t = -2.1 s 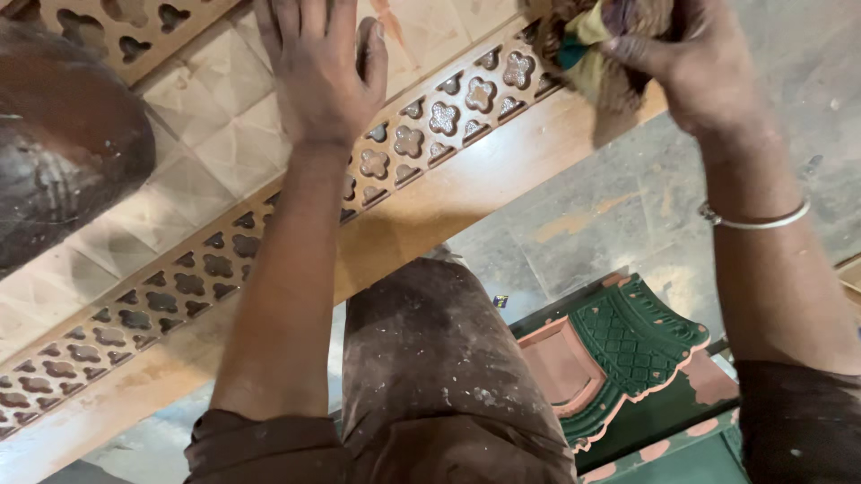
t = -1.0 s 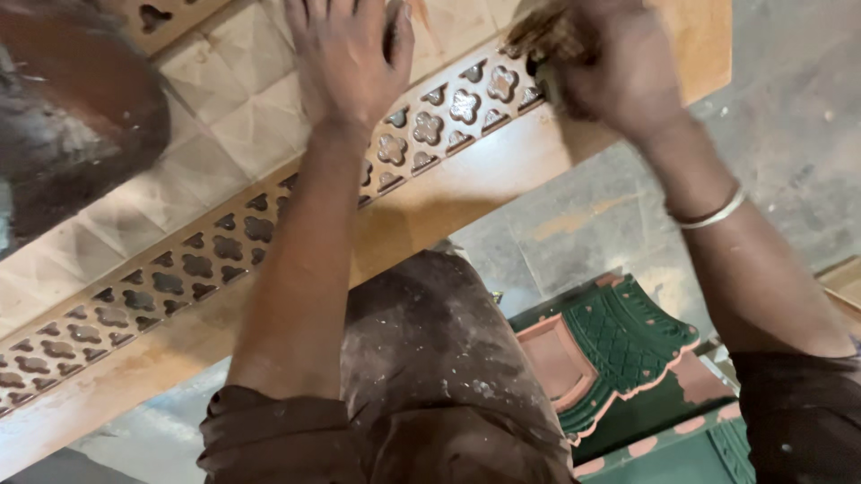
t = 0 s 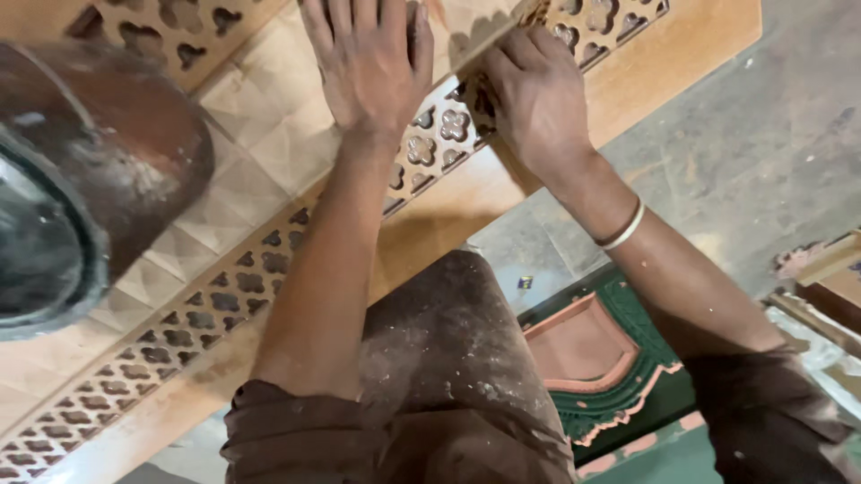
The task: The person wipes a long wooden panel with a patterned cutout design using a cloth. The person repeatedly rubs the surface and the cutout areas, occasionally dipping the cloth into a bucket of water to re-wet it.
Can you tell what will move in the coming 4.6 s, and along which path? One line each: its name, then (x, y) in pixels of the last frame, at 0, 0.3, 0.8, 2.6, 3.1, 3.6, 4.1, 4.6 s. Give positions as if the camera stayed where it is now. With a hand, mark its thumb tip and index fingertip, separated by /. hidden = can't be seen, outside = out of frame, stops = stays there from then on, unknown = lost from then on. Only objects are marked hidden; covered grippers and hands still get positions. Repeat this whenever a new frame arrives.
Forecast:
crumpled brown patterned cloth: (495, 74) (495, 81) (454, 109) (617, 12) (600, 52) (489, 98) (506, 83) (511, 82)
left hand: (421, 5)/outside (409, 14)/outside (405, 3)/outside (411, 9)/outside (409, 6)/outside (428, 19)/(412, 6) (433, 43)/outside (436, 43)/outside
right hand: (494, 73)/(494, 51) (498, 112)/(494, 54) (449, 142)/(432, 112) (653, 38)/(649, 6) (600, 90)/(591, 50) (489, 135)/(482, 82) (504, 109)/(504, 69) (505, 105)/(509, 73)

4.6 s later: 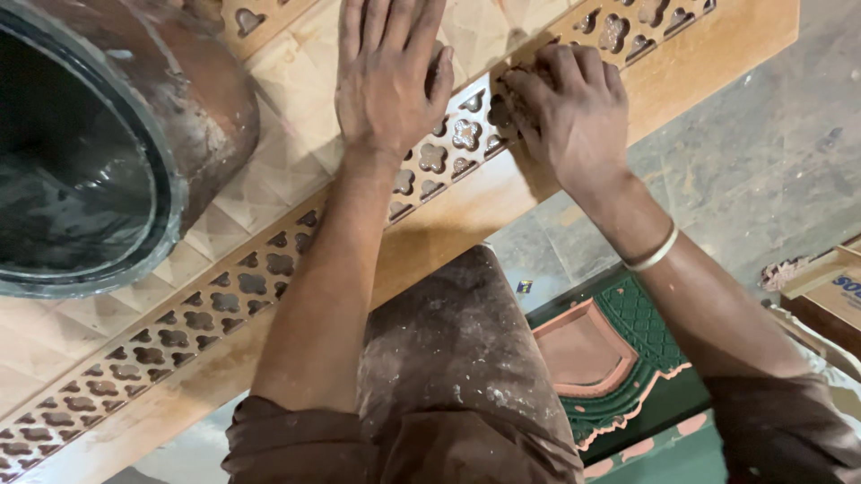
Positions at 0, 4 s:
crumpled brown patterned cloth: (519, 89) (421, 51)
left hand: (448, 48)/outside (352, 5)/outside
right hand: (513, 111)/(517, 81) (429, 69)/(416, 37)

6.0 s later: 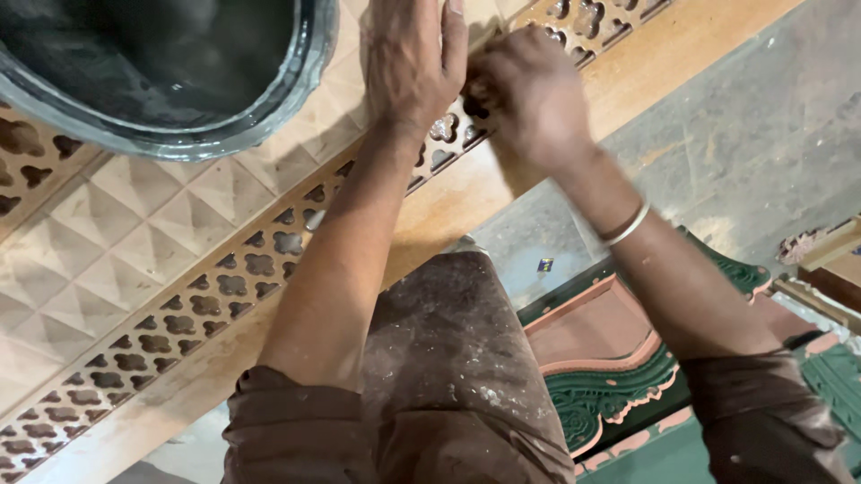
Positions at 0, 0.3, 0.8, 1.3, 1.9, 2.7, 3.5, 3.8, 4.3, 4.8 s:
crumpled brown patterned cloth: (484, 83) (495, 72) (466, 88) (480, 91) (554, 30) (581, 17) (477, 103) (510, 90) (491, 105) (496, 91)
left hand: (450, 2)/outside outside (420, 62)/outside (427, 59)/outside (421, 59)/outside (401, 26)/outside (405, 100)/(403, 64) (404, 100)/(400, 77) (446, 95)/(435, 66) (439, 85)/(426, 49)
right hand: (488, 85)/(479, 58) (507, 109)/(502, 53) (478, 105)/(473, 48) (481, 86)/(471, 62) (556, 50)/(572, 4) (605, 16)/outside (465, 141)/(474, 80) (502, 77)/(511, 62) (506, 82)/(497, 59) (503, 88)/(498, 64)

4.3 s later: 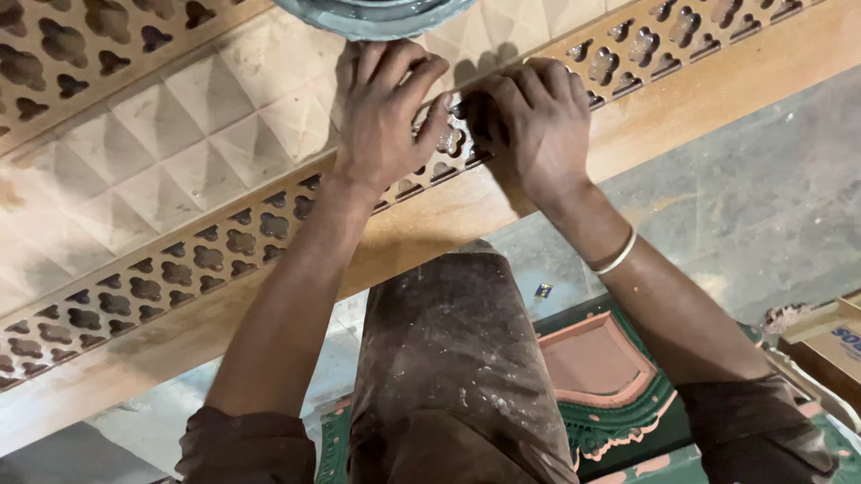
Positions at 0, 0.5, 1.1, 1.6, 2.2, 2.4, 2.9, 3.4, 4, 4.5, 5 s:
crumpled brown patterned cloth: (490, 114) (497, 101) (496, 96) (504, 115) (469, 105) (474, 104) (470, 100) (534, 130) (479, 119) (468, 120) (491, 125)
left hand: (445, 97)/(439, 66) (440, 86)/(433, 47) (434, 94)/(431, 58) (414, 107)/(432, 70) (416, 104)/(431, 67) (416, 101)/(433, 63) stops
right hand: (509, 94)/(502, 70) (505, 100)/(503, 75) (493, 104)/(503, 75) (499, 120)/(511, 117) (455, 111)/(467, 98) (482, 118)/(468, 90) (472, 114)/(482, 80) (547, 138)/(546, 125) (493, 153)/(456, 112) (455, 153)/(451, 108) (494, 153)/(464, 117)

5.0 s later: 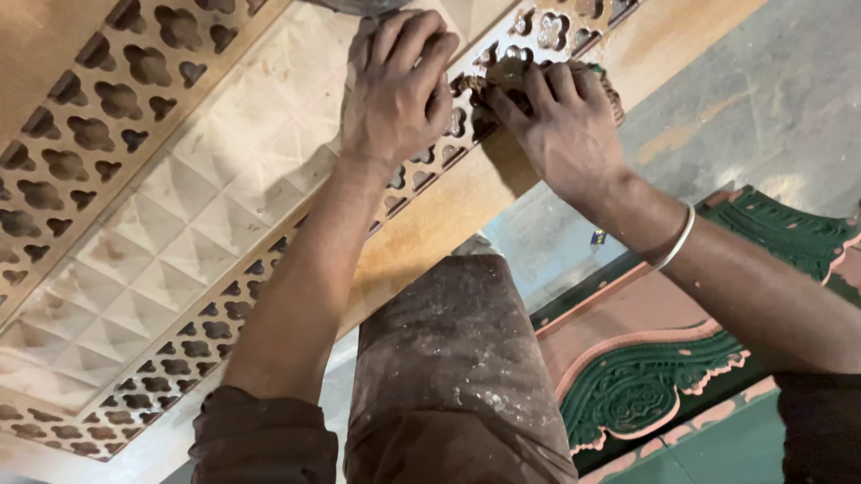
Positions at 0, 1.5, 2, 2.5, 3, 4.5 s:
crumpled brown patterned cloth: (525, 86) (548, 56) (539, 58) (531, 44) (546, 46) (550, 54)
left hand: (440, 76)/(450, 38) (445, 74)/(457, 30) (442, 80)/(452, 43) (455, 60)/(453, 7) (458, 67)/(455, 23) (457, 66)/(453, 23)
right hand: (533, 115)/(494, 85) (546, 107)/(525, 49) (554, 92)/(523, 58) (517, 92)/(510, 58) (541, 60)/(550, 44) (548, 81)/(557, 67)

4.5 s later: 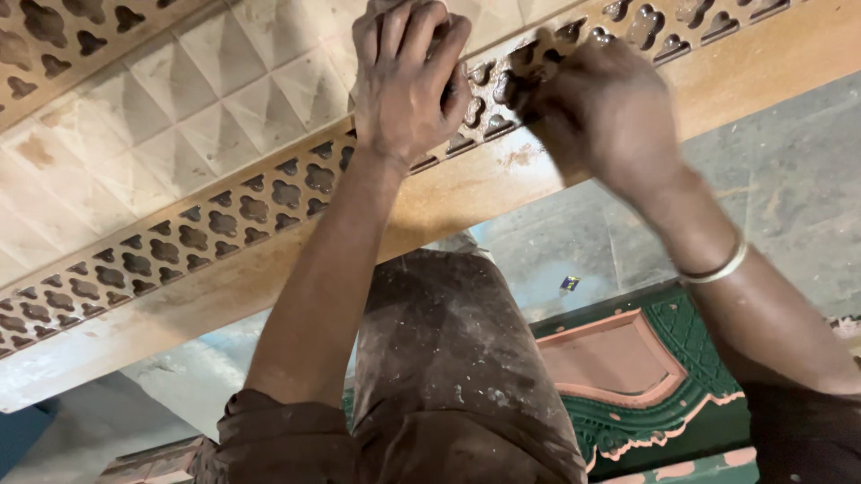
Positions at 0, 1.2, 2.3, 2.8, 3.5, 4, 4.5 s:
crumpled brown patterned cloth: (545, 83) (551, 101) (548, 89) (591, 94) (578, 90) (601, 92) (610, 83)
right hand: (537, 109)/(549, 99) (538, 105)/(558, 94) (537, 112)/(555, 104) (586, 77)/(587, 64) (568, 97)/(571, 83) (597, 78)/(596, 71) (628, 69)/(630, 52)

